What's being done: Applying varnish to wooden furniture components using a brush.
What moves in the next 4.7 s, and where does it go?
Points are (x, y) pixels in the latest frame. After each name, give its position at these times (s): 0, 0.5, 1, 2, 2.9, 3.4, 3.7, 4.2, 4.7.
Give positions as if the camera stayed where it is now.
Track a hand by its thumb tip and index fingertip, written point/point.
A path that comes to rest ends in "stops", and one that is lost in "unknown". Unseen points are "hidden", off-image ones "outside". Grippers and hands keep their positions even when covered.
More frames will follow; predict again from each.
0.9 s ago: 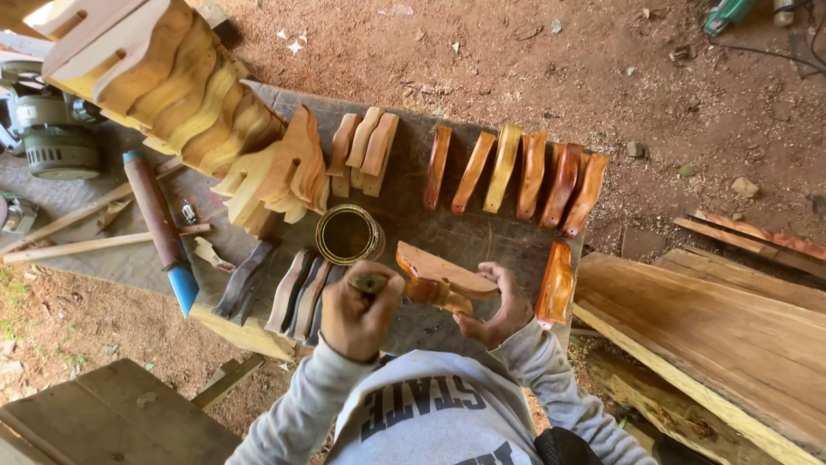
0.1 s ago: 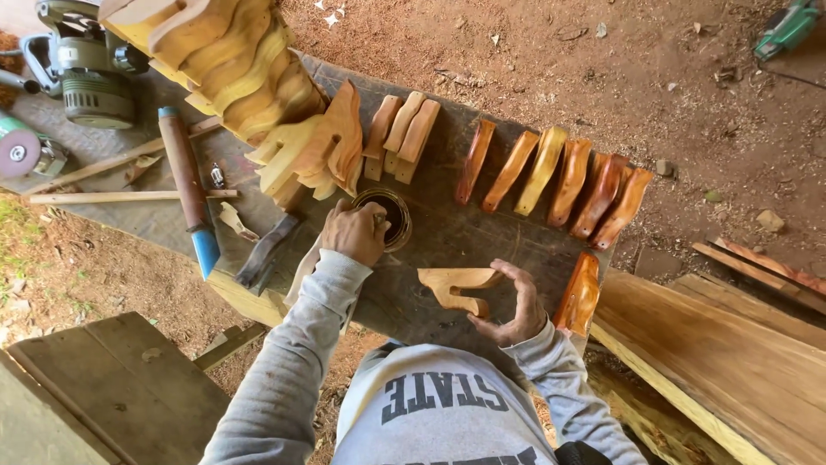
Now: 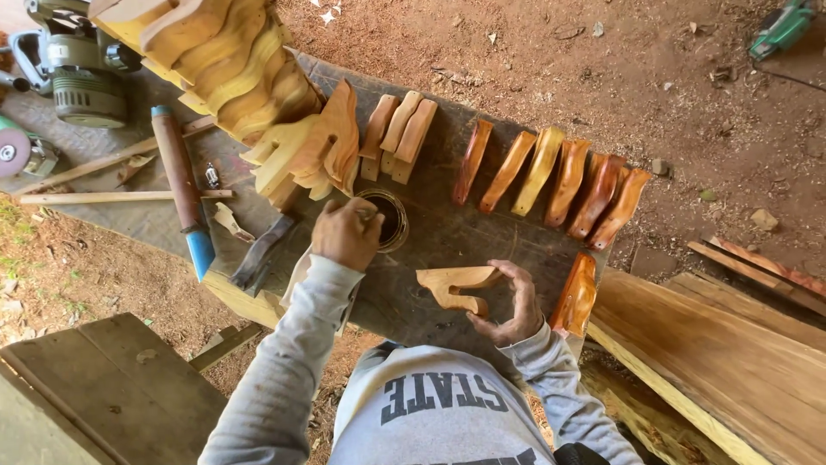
varnish paintbrush: (368, 222) (347, 212) (330, 215) (354, 276) (382, 259) (402, 258) (324, 257) (387, 284) (382, 296)
slotted wooden furniture piece: (456, 284) (460, 274) (460, 268) (429, 277) (444, 310) (460, 307) (466, 305) (461, 295) (463, 285)
left hand: (378, 217)/(374, 213) (344, 204)/(343, 204) (329, 209)/(320, 208) (329, 272)/(332, 270) (396, 306)/(395, 275) (411, 298)/(411, 271) (341, 276)/(334, 261) (355, 281)/(368, 278) (384, 290)/(384, 300)
right hand: (465, 307)/(502, 264) (457, 305)/(497, 249) (468, 304)/(498, 240) (454, 318)/(472, 223) (479, 361)/(486, 255) (490, 358)/(499, 254) (511, 356)/(521, 249) (493, 346)/(512, 249) (477, 337)/(490, 246)

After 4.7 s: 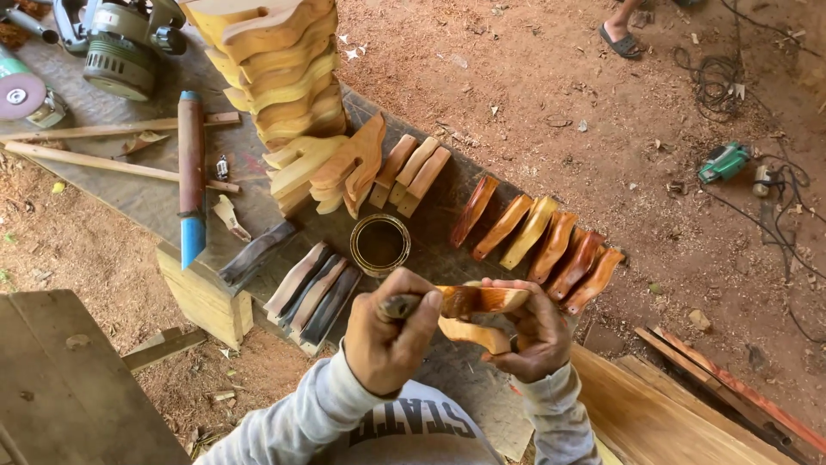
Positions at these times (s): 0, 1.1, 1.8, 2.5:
varnish paintbrush: (432, 304) (374, 289) (413, 310) (432, 336)
slotted wooden furniture piece: (480, 314) (494, 312) (478, 297) (468, 300)
left hand: (436, 298)/(432, 307) (370, 282)/(378, 289) (406, 307)/(409, 309) (431, 347)/(441, 343)
right hand: (484, 365)/(513, 283) (512, 360)/(546, 284) (502, 345)/(530, 273) (503, 342)/(517, 268)

